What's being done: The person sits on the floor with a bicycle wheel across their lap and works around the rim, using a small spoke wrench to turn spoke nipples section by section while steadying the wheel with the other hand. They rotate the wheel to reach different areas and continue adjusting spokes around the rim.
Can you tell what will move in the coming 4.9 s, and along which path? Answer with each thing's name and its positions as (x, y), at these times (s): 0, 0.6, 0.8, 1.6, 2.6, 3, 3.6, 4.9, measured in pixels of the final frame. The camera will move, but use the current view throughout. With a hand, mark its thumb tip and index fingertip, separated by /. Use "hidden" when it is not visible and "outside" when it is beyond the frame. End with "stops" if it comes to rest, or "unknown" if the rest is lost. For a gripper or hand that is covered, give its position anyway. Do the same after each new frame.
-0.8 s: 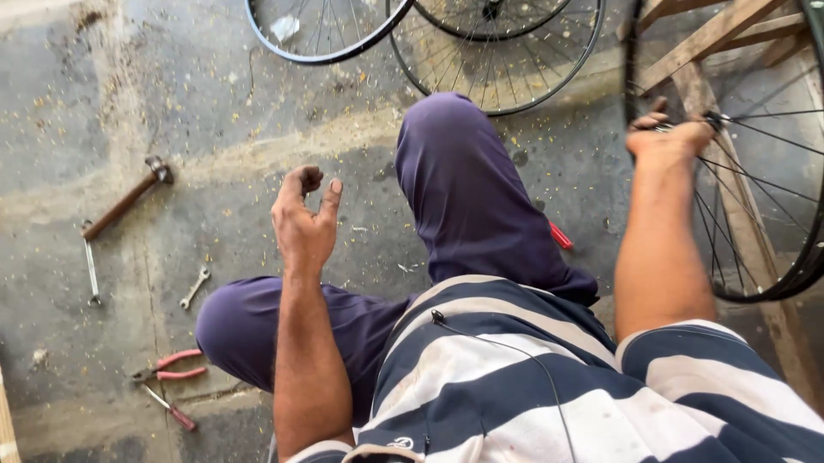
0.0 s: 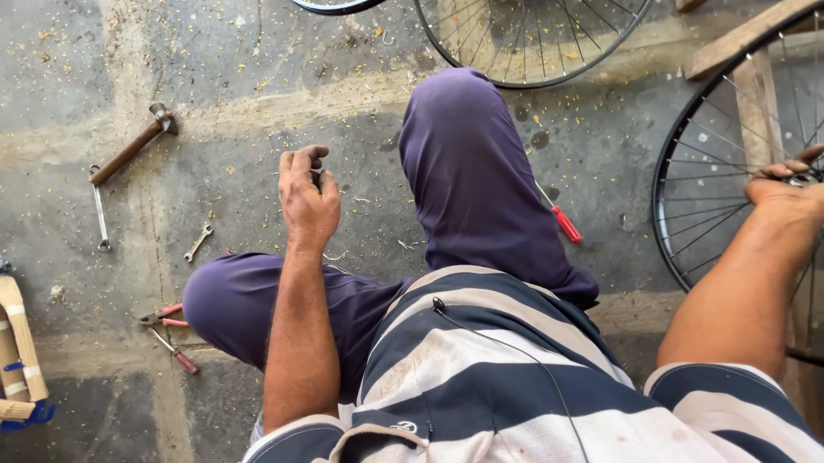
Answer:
black spoked bicycle wheel: (779, 186) (764, 177) (722, 88) stops
black spoked bicycle wheel: (532, 23) (532, 23) (532, 23) (532, 23) outside (281, 157) (260, 139) (254, 127)
left hand: (325, 173)/(324, 152) (322, 182)/(322, 162) (325, 190)/(324, 172) (321, 223)/(307, 215) (331, 187)/(290, 167) (264, 224)/(236, 217) (249, 234)/(214, 235) (241, 196)/(178, 173)
right hand: outside (812, 118)/(794, 119) (649, 103)/(654, 97) outside/(572, 11) outside outside (257, 32)/(272, 29) (270, 67)/(277, 82)

